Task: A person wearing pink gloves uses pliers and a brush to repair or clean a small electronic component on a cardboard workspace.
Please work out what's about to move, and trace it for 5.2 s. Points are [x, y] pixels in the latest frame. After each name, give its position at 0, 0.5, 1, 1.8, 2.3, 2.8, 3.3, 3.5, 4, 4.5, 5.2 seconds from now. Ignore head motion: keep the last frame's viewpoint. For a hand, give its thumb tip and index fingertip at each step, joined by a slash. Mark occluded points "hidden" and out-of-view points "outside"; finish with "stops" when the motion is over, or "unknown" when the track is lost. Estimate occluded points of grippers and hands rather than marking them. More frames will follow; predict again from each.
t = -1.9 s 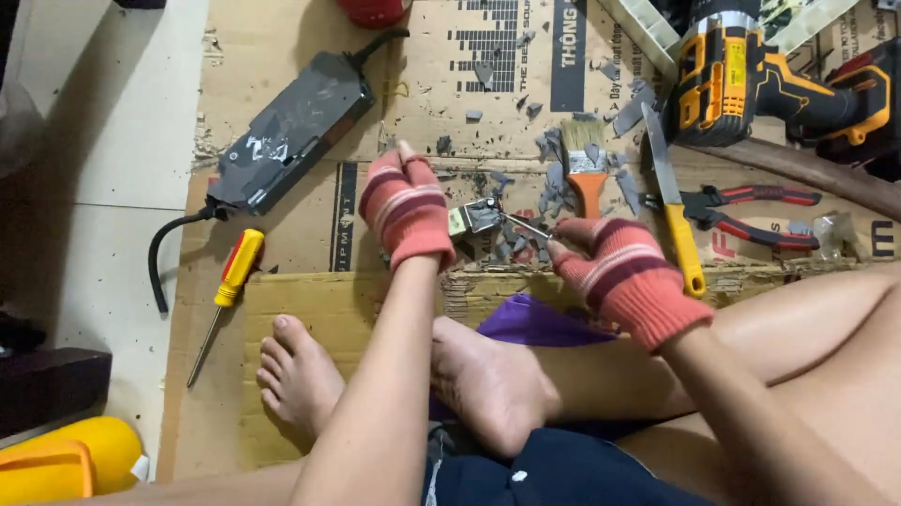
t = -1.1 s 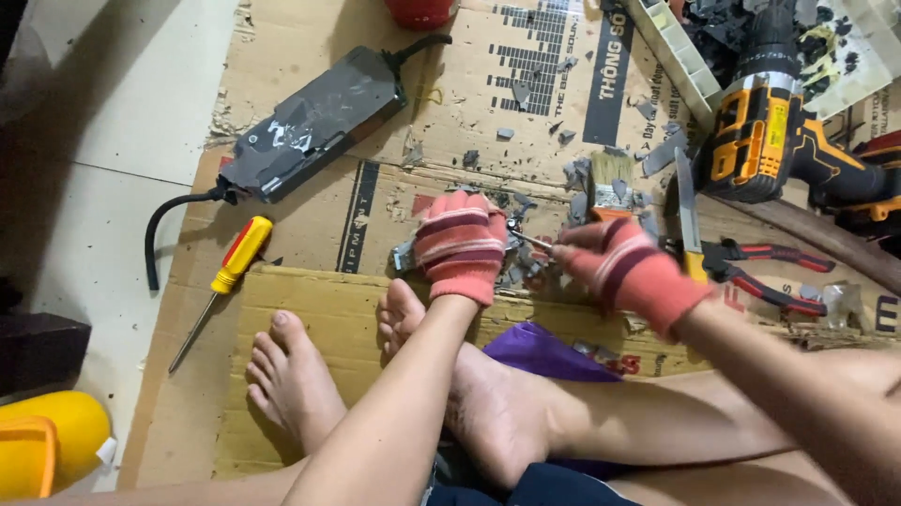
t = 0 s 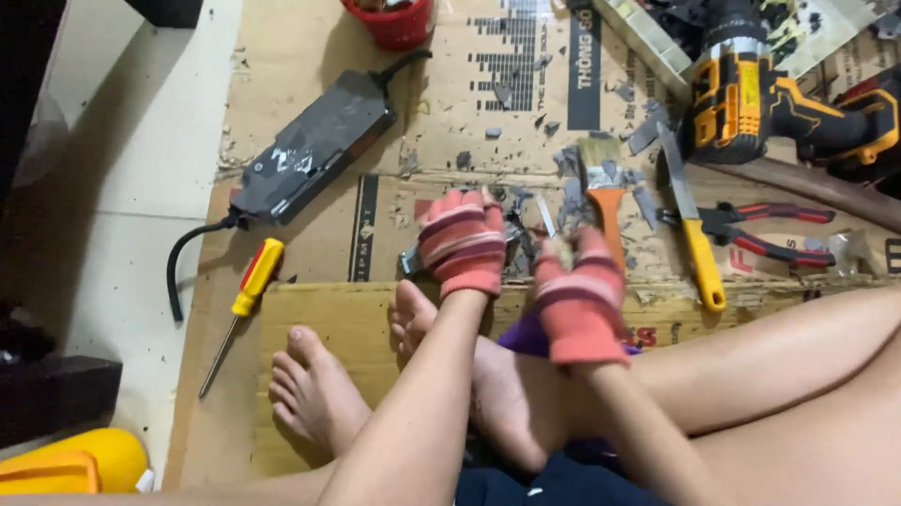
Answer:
small green circuit board with components: [459, 243] [456, 231] [455, 217] [502, 168] [535, 184] [539, 182] [524, 176] [489, 187] [464, 201] stops
short screwdriver with wrapped wooden handle: [556, 245] [582, 231] stops
pliers with red and black handles: [746, 229] [746, 229] [755, 240] [800, 197] [703, 201] [691, 257] [701, 289] [683, 282] [653, 276] [671, 232] [662, 220]
left hand: [491, 200]/[481, 210] [482, 194]/[480, 193] [491, 272]/[465, 232] [562, 242]/[508, 188] [544, 246]/[570, 180] [551, 208]/[565, 186] [570, 216]/[564, 181] [553, 224]/[531, 169] [635, 190]/[637, 174] [485, 129]/[471, 121] [508, 141]/[487, 135]
right hand: [555, 223]/[570, 218] [656, 243]/[668, 215] [735, 266]/[774, 224] [776, 235]/[784, 248] [716, 240]/[726, 219] [703, 307]/[716, 309] [737, 343]/[726, 340] [697, 353]/[696, 341] [655, 320]/[631, 322] [660, 271]/[635, 256] [642, 250]/[611, 237]

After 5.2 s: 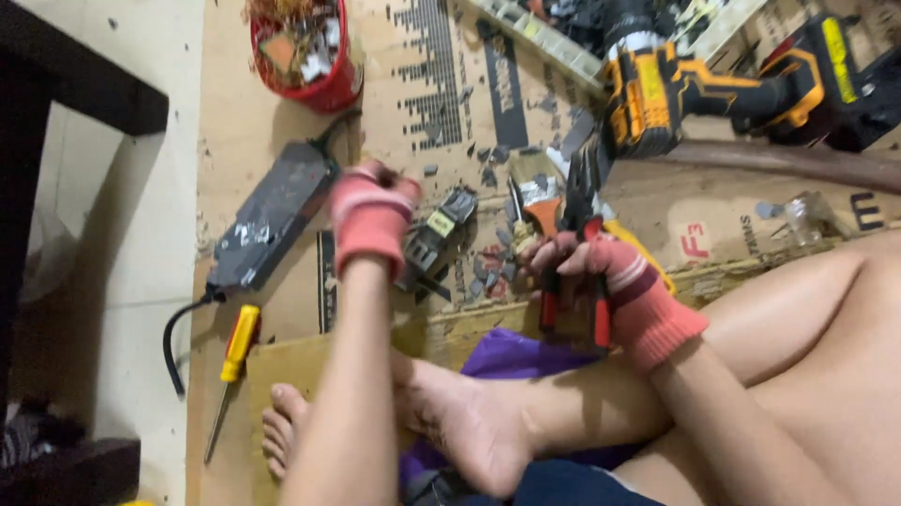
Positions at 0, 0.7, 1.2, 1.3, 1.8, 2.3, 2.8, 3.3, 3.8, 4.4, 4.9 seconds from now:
small green circuit board with components: [438, 232] [484, 223] [475, 230] [472, 229] [472, 236] [467, 218] [465, 216] [481, 215] [376, 220] [399, 189] [395, 184]
pliers with red and black handles: [579, 232] [555, 245] [558, 249] [556, 251] [554, 257] [554, 253] [548, 260] [529, 292] [528, 251] [333, 45] [329, 59]
left hand: [421, 185]/[405, 181] [464, 263]/[462, 233] [444, 278]/[449, 238] [447, 279]/[451, 239] [450, 262]/[456, 226] [460, 265]/[468, 233] [482, 262]/[492, 236] [461, 244]/[474, 228] [459, 223]/[465, 203] [339, 224]/[333, 206] [352, 208]/[344, 197]
right hand: [560, 266]/[532, 258] [552, 282]/[571, 239] [559, 277]/[591, 252] [565, 273]/[587, 242] [572, 270]/[576, 256] [568, 279]/[577, 259] [555, 282]/[574, 270] [518, 293]/[546, 328] [516, 240]/[550, 281] [373, 56]/outside [378, 86]/[387, 66]

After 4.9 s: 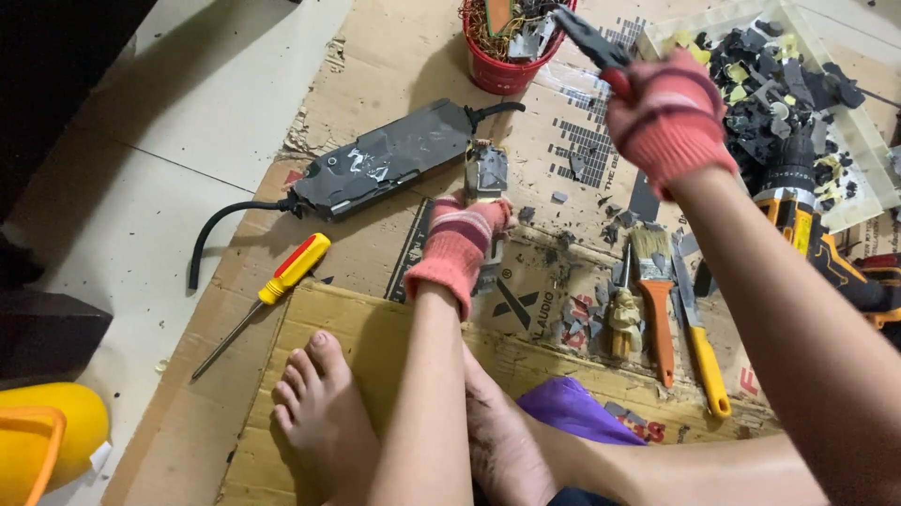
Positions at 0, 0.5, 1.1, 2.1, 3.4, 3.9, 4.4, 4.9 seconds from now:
small green circuit board with components: [486, 183] [569, 249] [645, 299] [666, 321] [703, 329] [665, 309] [579, 300] [579, 299]
pliers with red and black handles: [619, 73] [771, 343] [788, 370] stops
knife with yellow handle: [695, 326] [695, 326] [710, 325] [720, 334] [704, 305] [739, 309] [749, 322] [747, 329]
left hand: [516, 206]/[511, 190] [607, 274]/[539, 237] [669, 351]/[637, 301] [665, 360]/[658, 339] [689, 341]/[693, 331] [681, 350]/[671, 303] [600, 333]/[561, 285] [586, 322]/[574, 285]
right hand: [613, 114]/[624, 99] [766, 357]/[784, 352] [707, 365]/[720, 345] [761, 362]/[724, 328] [754, 342]/[727, 307] [786, 339]/[767, 308] [762, 353]/[783, 329] [643, 335]/[668, 316]

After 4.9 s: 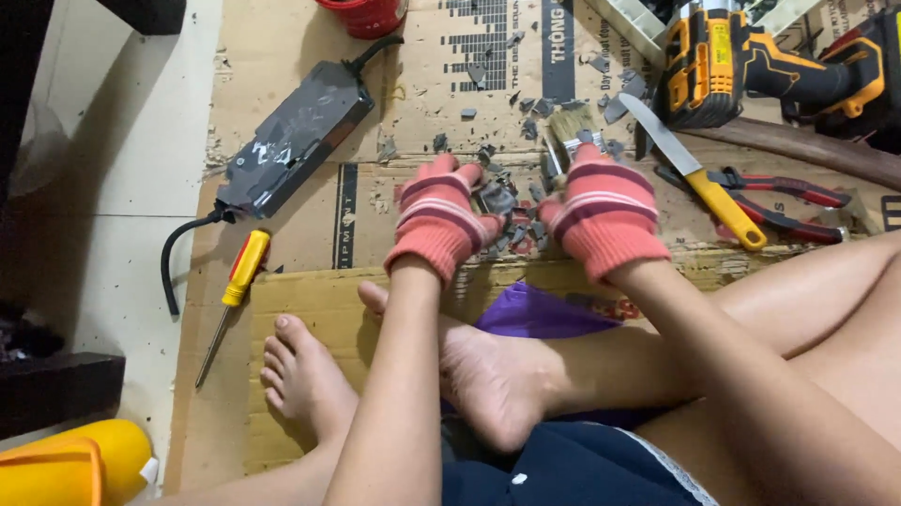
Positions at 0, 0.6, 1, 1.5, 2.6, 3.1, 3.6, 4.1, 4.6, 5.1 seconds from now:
small green circuit board with components: [486, 201] [471, 201] [472, 197] [472, 197] [468, 196] [472, 192] [468, 191] [470, 197] stops
short screwdriver with wrapped wooden handle: [553, 190] [538, 200] [528, 183] [515, 199] [519, 188] [538, 199] [497, 194] [523, 203] [551, 182] [555, 191]
left hand: [496, 220]/[481, 189] [493, 207]/[471, 188] [492, 206]/[473, 188] [491, 205]/[473, 187] [489, 203]/[471, 185] [493, 203]/[472, 185] [484, 203]/[469, 185] [492, 204]/[472, 185] stops
right hand: [548, 211]/[575, 184] [547, 216]/[543, 201] [545, 203]/[535, 187] [521, 215]/[527, 206] [531, 200]/[526, 186] [533, 220]/[529, 204] [506, 221]/[506, 206] [523, 227]/[527, 214] [561, 202]/[558, 191] [570, 215]/[566, 201]

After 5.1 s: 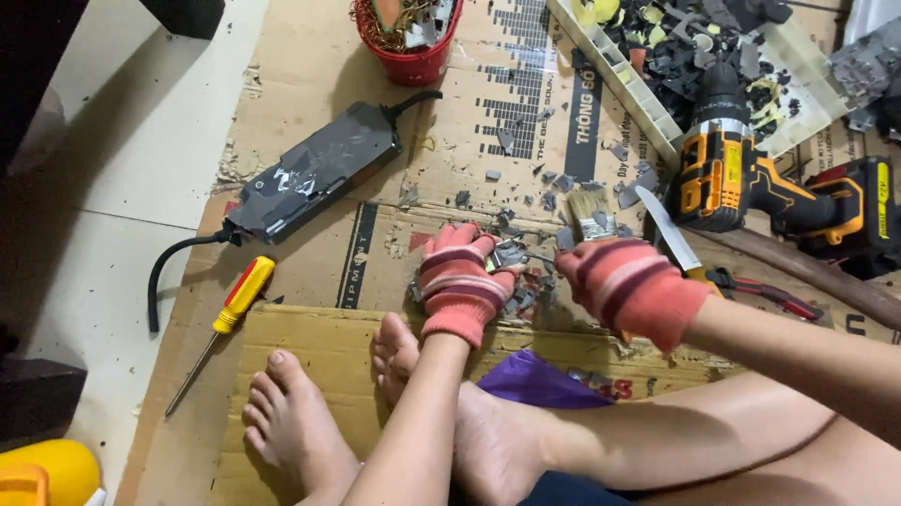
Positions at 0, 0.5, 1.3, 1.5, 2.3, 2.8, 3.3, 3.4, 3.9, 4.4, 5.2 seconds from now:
small green circuit board with components: [494, 259] [492, 258] [483, 205] [518, 209] [485, 210] [481, 251] [458, 272] [460, 278] [473, 273] [474, 277] [462, 266]
short screwdriver with wrapped wooden handle: [566, 266] [606, 224] [523, 265] [523, 265] [523, 265] [523, 265] [523, 265] [523, 265] hidden hidden hidden
pliers with red and black handles: [746, 291] [746, 291] [755, 324] [753, 321] [653, 365] [613, 362] [592, 367] [596, 372] [624, 355] [621, 346] [618, 378]
left hand: [512, 272]/[495, 251] [511, 272]/[492, 251] [475, 171]/[487, 178] [483, 161]/[524, 170] [526, 242]/[493, 192] [505, 284]/[484, 245] [486, 271]/[473, 232] [490, 274]/[481, 244] [523, 275]/[511, 246] [544, 256]/[532, 238] [506, 255]/[502, 238]
right hand: [578, 292]/[575, 276] [582, 252]/[580, 228] [737, 348]/[769, 324] [743, 331]/[762, 327] [620, 382]/[626, 350] [594, 372]/[613, 331] [598, 390]/[614, 366] [595, 393]/[612, 368] [626, 375]/[654, 347] [602, 354]/[618, 331] [617, 404]/[633, 364]

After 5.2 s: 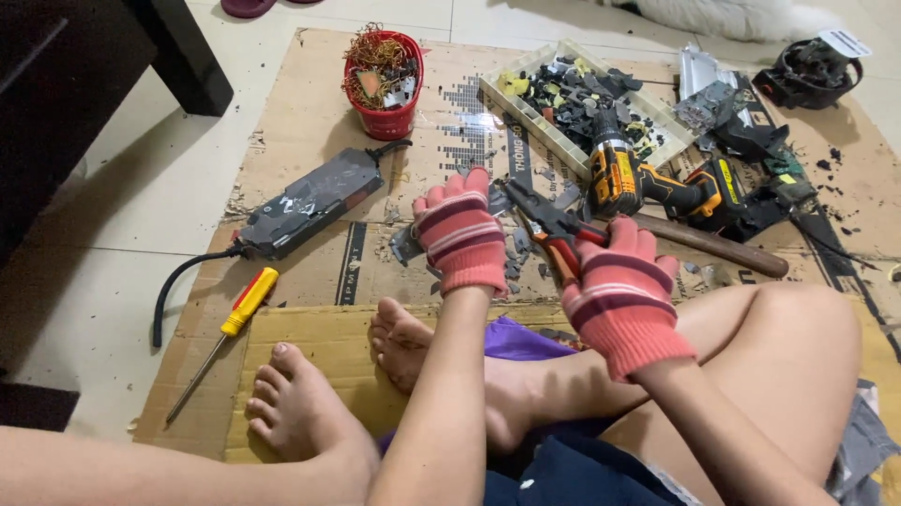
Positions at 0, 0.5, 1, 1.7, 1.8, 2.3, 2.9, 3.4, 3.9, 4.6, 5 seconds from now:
small green circuit board with components: [449, 221] [443, 223] [444, 227] [455, 220] [453, 221] [444, 222] [439, 222] [434, 229] [442, 216] [483, 219] [492, 215]
pliers with red and black handles: [566, 232] [561, 226] [553, 230] [560, 269] [546, 268] [557, 254] [544, 240] [541, 225] [560, 228] [544, 259] [563, 257]
left hand: [481, 209]/[476, 193] [470, 196]/[473, 190] [471, 197]/[474, 191] [491, 228]/[486, 204] [488, 228]/[484, 205] [478, 217]/[478, 195] [465, 216]/[463, 191] [465, 230]/[462, 208] [472, 206]/[460, 194] [489, 226]/[497, 217] [482, 220]/[493, 208]
right hand: [576, 291]/[581, 265] [581, 273]/[588, 258] [561, 274]/[581, 273] [578, 337]/[553, 330] [562, 340]/[539, 330] [553, 300]/[572, 262] [538, 295]/[550, 266] [552, 284]/[558, 245] [566, 283]/[578, 239] [574, 318]/[561, 305] [566, 302]/[553, 276]

